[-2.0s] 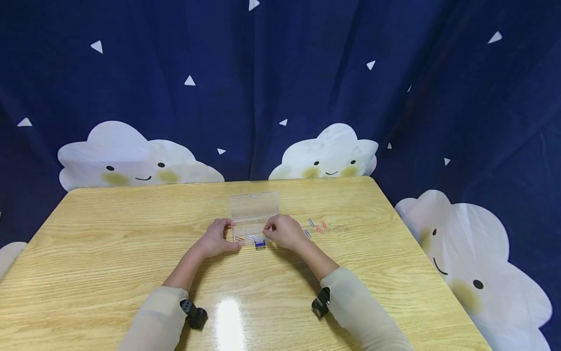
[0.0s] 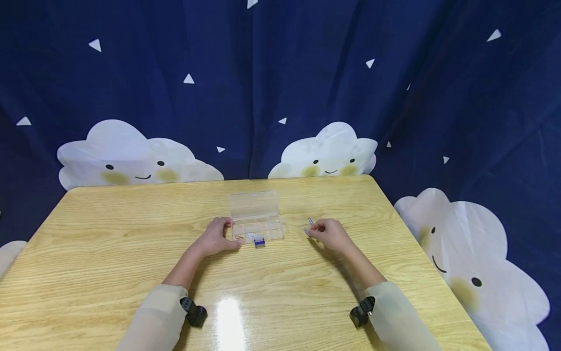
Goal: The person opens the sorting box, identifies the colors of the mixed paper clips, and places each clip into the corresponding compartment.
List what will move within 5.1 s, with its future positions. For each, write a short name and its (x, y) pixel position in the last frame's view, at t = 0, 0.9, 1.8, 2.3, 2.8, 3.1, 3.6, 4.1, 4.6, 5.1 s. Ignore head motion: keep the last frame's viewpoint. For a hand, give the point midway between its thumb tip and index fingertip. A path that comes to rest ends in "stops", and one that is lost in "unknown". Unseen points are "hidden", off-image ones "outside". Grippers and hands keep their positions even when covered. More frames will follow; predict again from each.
yellow paper clip: hidden (312, 240) (303, 234) (284, 230) (274, 231) (271, 232) (267, 233) stops
right hand: (312, 233) (320, 245) (306, 235) (288, 229) (278, 229) (275, 230) (271, 231) (271, 231) (274, 229) (283, 226)

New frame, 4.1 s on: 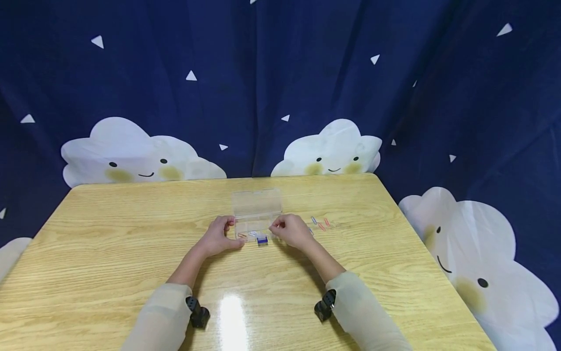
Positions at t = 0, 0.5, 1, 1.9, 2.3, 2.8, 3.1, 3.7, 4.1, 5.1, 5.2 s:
right hand: (274, 229) (276, 227) (286, 225) (308, 222) (320, 223) (330, 223) (331, 224) (330, 224) (327, 223) (333, 223) (333, 222)

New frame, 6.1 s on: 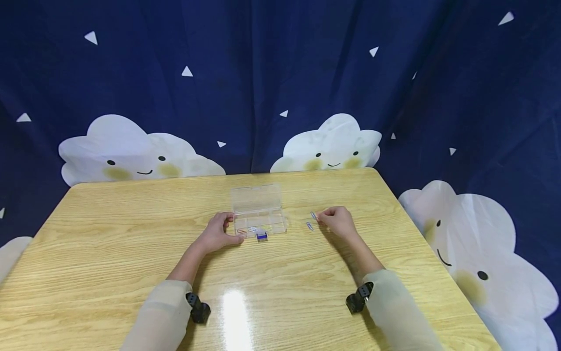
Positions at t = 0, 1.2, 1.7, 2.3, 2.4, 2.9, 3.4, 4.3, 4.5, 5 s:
pink paper clip: (316, 215) (298, 216) (288, 218) (280, 221) (280, 221) (278, 223) stops
right hand: (322, 216) (304, 217) (294, 219) (286, 221) (286, 221) (284, 222) (292, 221) (309, 221) (313, 221) (323, 220)

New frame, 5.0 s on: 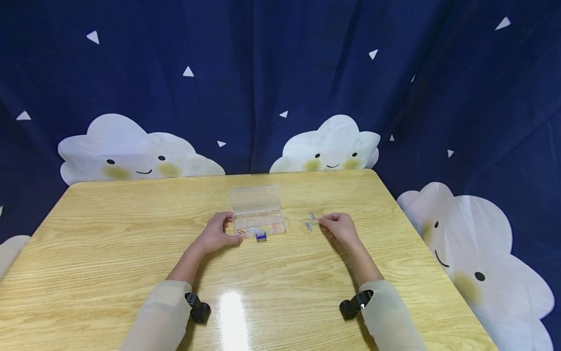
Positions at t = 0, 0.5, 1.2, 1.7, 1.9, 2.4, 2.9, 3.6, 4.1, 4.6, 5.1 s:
pink paper clip: (319, 221) (320, 222) (318, 220) (313, 219) (310, 218) (303, 217) (296, 216) (288, 216) (283, 218) (279, 220) (277, 223)
right hand: (322, 221) (324, 222) (323, 223) (318, 220) (315, 220) (308, 219) (301, 219) (294, 219) (289, 220) (284, 221) (282, 222)

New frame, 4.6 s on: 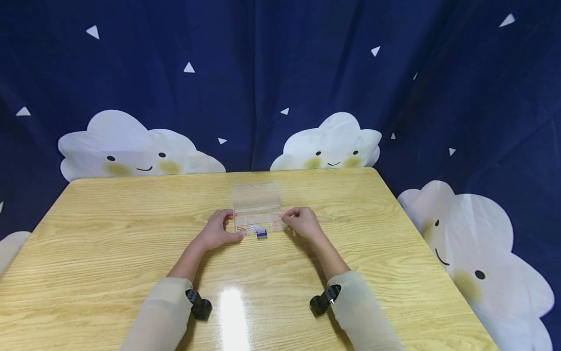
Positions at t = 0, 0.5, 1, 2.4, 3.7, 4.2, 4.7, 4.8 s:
right hand: (285, 219) (283, 220) (283, 219) (318, 212) (314, 216) stops

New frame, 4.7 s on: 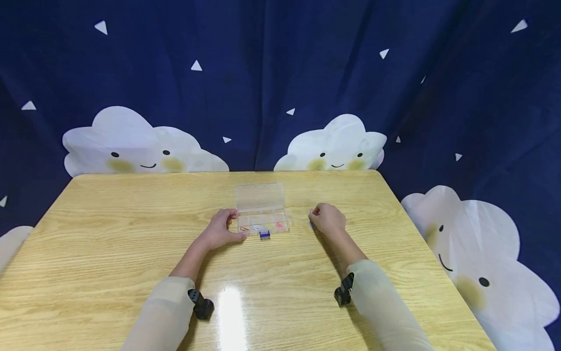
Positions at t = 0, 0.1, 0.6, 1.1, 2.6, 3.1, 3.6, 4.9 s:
blue paper clip: (311, 212) (310, 211) (308, 211) (307, 209) (283, 209) (281, 210) (278, 212) (278, 217)
right hand: (314, 216) (314, 216) (313, 215) (311, 212) (288, 212) (286, 211) (283, 214) (302, 213)

